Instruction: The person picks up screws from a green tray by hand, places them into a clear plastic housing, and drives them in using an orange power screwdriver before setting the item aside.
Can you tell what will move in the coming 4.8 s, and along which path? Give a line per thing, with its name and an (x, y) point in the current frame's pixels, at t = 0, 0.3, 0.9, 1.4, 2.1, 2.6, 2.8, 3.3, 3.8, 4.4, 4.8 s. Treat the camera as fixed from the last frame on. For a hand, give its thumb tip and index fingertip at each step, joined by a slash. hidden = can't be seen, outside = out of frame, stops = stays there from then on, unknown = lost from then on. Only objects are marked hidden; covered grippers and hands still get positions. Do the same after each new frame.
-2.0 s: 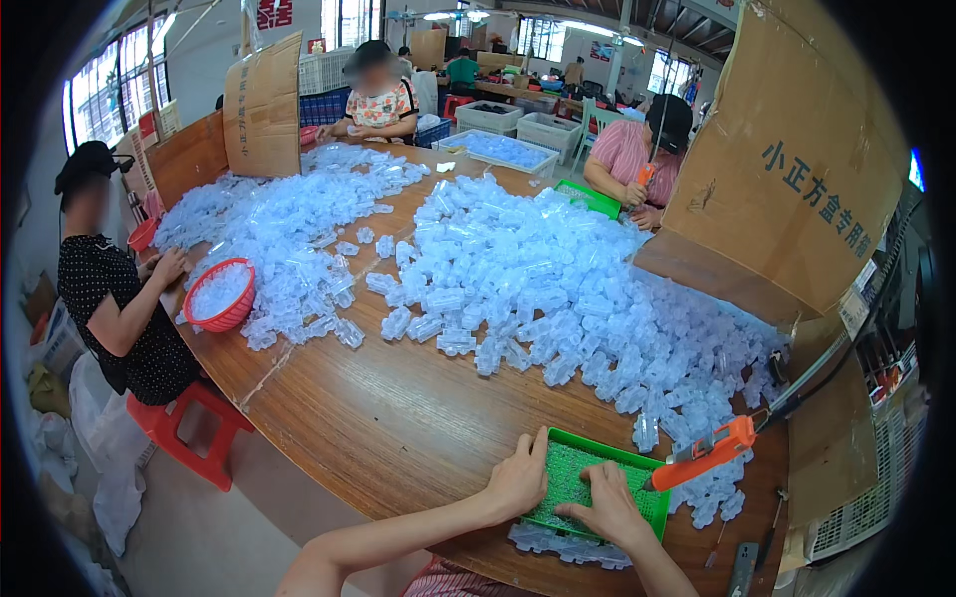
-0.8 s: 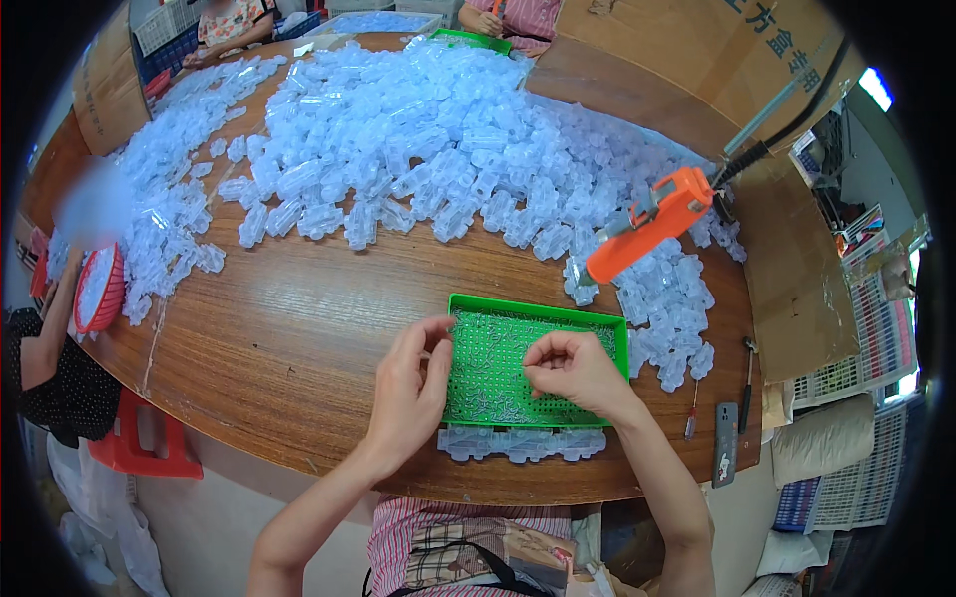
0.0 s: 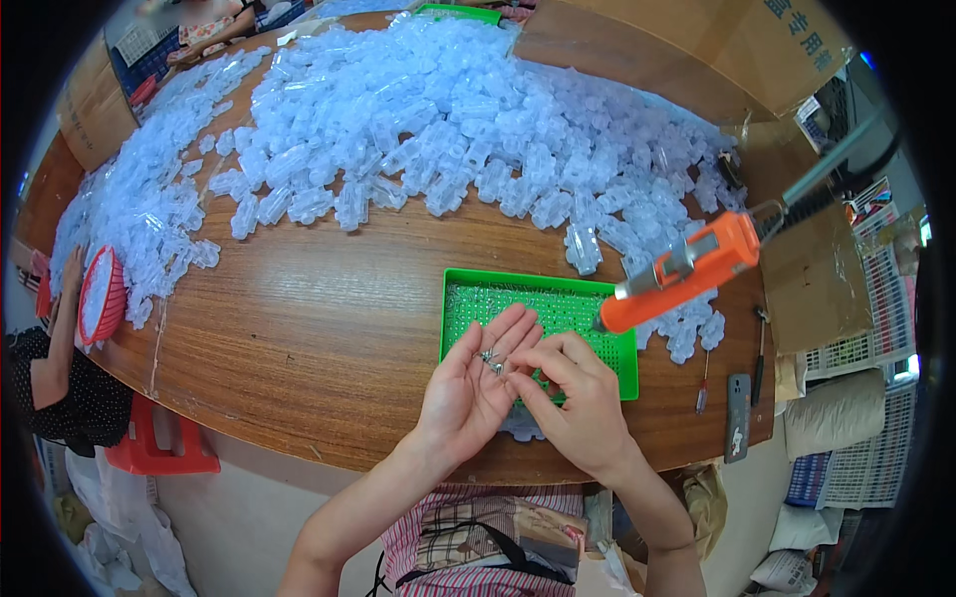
handful of small silver screws: (491, 361) (496, 360) (500, 404) (540, 472) (546, 462) (552, 463) (550, 458) (543, 462) (536, 466) (536, 481) (534, 477)
left hand: (475, 324)/(520, 308) (476, 321)/(526, 305) (483, 363)/(505, 371) (547, 440)/(567, 437) (543, 421)/(581, 426) (544, 424)/(586, 428) (546, 418)/(584, 422) (566, 439)/(588, 442) (572, 456)/(580, 464) (542, 446)/(569, 447) (539, 442)/(569, 445)
right hand: (520, 380)/(520, 360) (514, 377)/(517, 362) (603, 383)/(611, 378) (608, 424)/(612, 419) (614, 434)/(618, 425) (580, 462)/(586, 452) (579, 459)/(585, 446) (585, 453)/(594, 446) (591, 466)/(598, 459) (595, 435)/(602, 426) (593, 438)/(600, 429)

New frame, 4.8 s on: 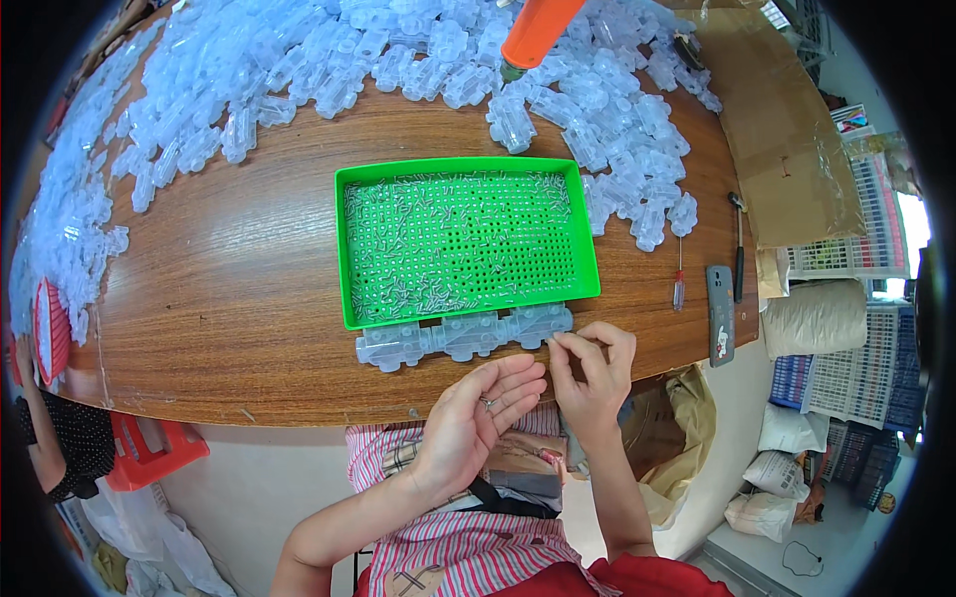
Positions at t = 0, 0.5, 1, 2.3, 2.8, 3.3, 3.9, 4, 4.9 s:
handful of small silver screws: (488, 403) (506, 392) (498, 392) hidden hidden hidden hidden hidden (471, 397)
left hand: (487, 361)/(526, 359) (476, 344)/(545, 350) (482, 343)/(540, 343) (501, 357)/(512, 386) (491, 357)/(504, 385) (490, 354)/(504, 385) (471, 352)/(500, 374) (460, 357)/(493, 375) (448, 348)/(512, 343)
right hand: (555, 348)/(560, 337) (521, 405)/(526, 385) (527, 395)/(532, 380) (538, 355)/(545, 346) (531, 342)/(534, 327) (535, 360)/(536, 345) (518, 360)/(524, 348) (521, 343)/(525, 332) (515, 400)/(510, 386)

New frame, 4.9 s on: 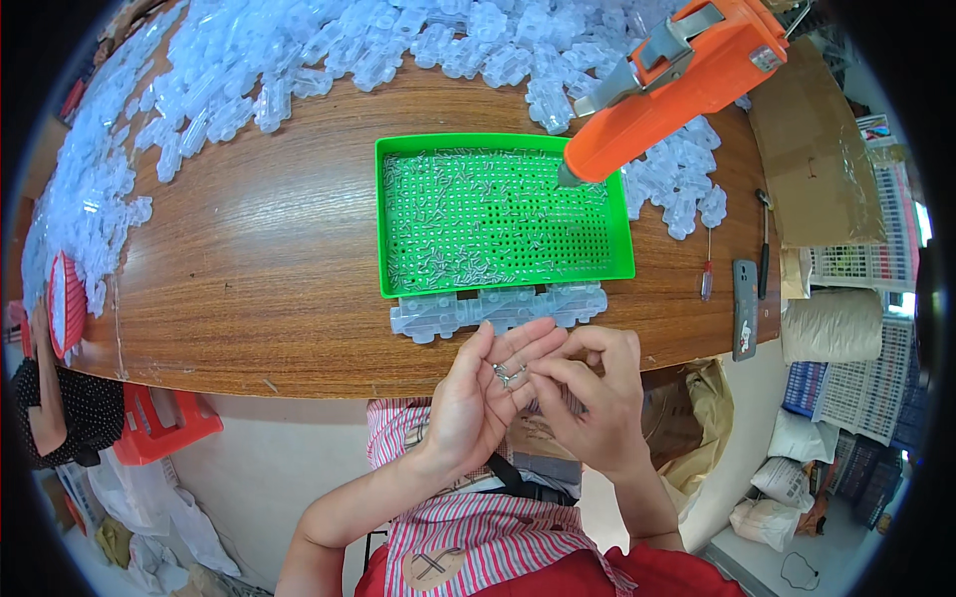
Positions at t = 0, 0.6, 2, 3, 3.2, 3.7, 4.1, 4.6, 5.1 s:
handful of small silver screws: (502, 375) (491, 375) hidden (482, 370) (468, 387) (461, 387) (456, 387) (473, 386) (460, 389)
left hand: (483, 323)/(545, 323) (519, 358)/(540, 360) (475, 343)/(509, 366) (442, 322)/(519, 310) (457, 344)/(493, 341) (452, 349)/(487, 333) (440, 345)/(488, 332) (418, 330)/(509, 323) (447, 338)/(497, 335)
right hand: (547, 379)/(543, 363) (548, 370)/(549, 346) (528, 330)/(537, 321) (507, 380)/(510, 369) (519, 362)/(527, 350) (503, 325)/(507, 314) (513, 329)/(508, 313) (491, 388)/(477, 367) (497, 371)/(494, 356)

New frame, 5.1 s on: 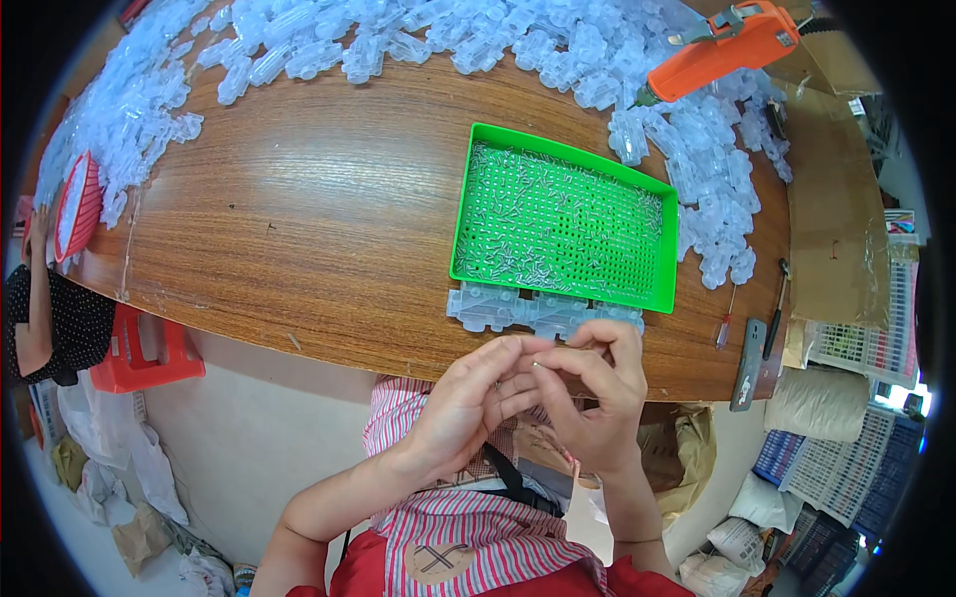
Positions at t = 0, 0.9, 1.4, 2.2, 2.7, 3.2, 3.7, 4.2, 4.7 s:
handful of small silver screws: (497, 385) (489, 382) (485, 381) (500, 389) hidden hidden hidden hidden (472, 372)
left hand: (498, 333)/(541, 340) (475, 320)/(520, 347) (447, 306)/(538, 340) (471, 314)/(551, 338) (491, 325)/(540, 337) (493, 352)/(504, 365) (461, 323)/(504, 364) (459, 321)/(505, 360) (435, 301)/(523, 325)
right hand: (540, 374)/(544, 359) (535, 329)/(537, 315) (542, 360)/(541, 344) (517, 379)/(520, 369) (534, 368)/(538, 357) (517, 369)/(520, 358) (514, 336)/(516, 325) (509, 332)/(513, 322) (510, 387)/(506, 372)

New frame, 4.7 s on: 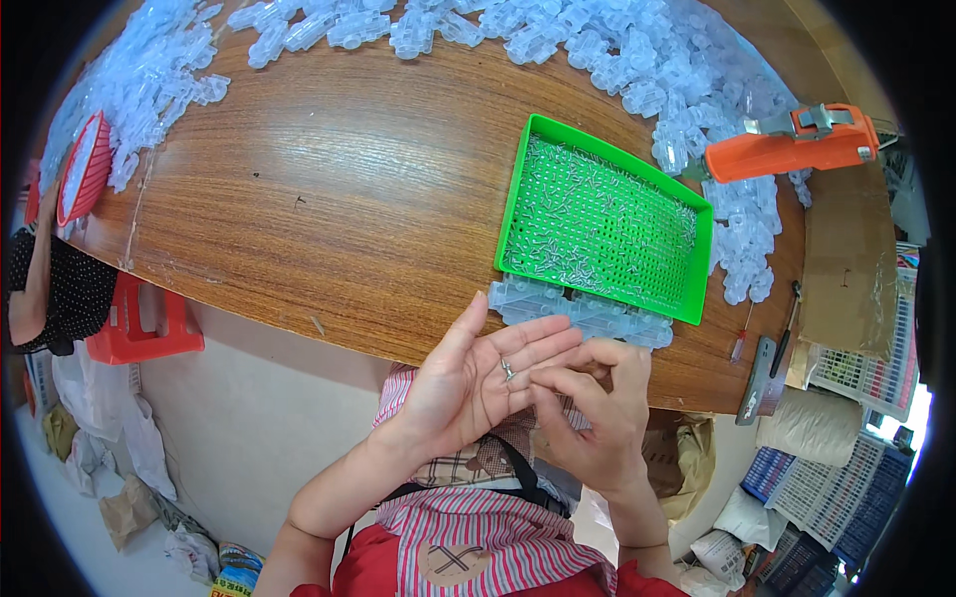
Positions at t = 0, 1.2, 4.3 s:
handful of small silver screws: (506, 369) (484, 376) hidden
left hand: (475, 292)/(559, 324) (488, 330)/(529, 336) unknown
right hand: (546, 387)/(546, 372) (518, 315)/(523, 299) (672, 435)/(687, 433)

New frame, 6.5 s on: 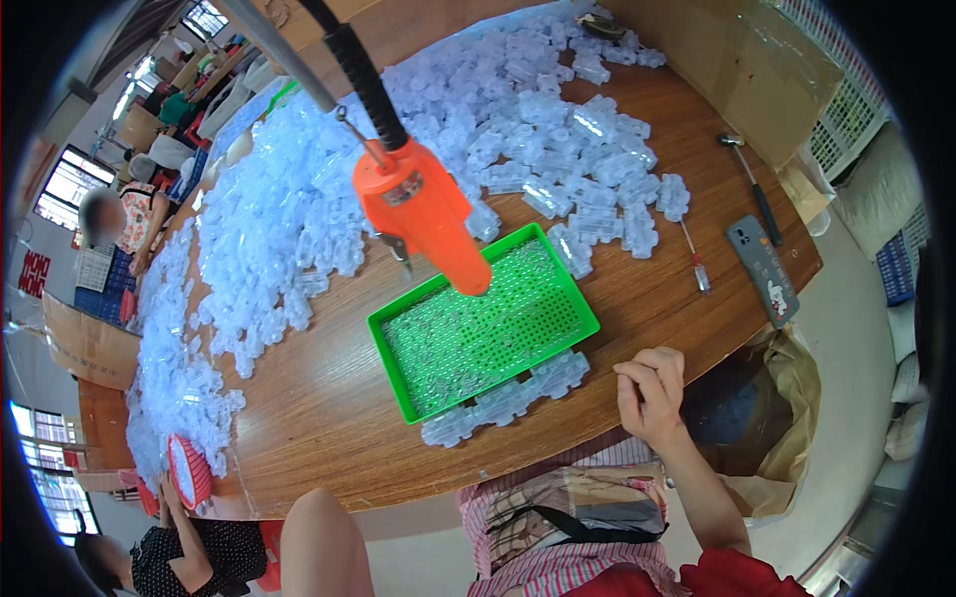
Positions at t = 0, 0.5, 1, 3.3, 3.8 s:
orange power screwdriver: (423, 213) (423, 213) (423, 213) (423, 213) (479, 158)
right hand: (621, 376)/(622, 367) (618, 376)/(617, 368) (576, 297)/(584, 258) (530, 322)/(540, 245) (387, 227)/(395, 183)

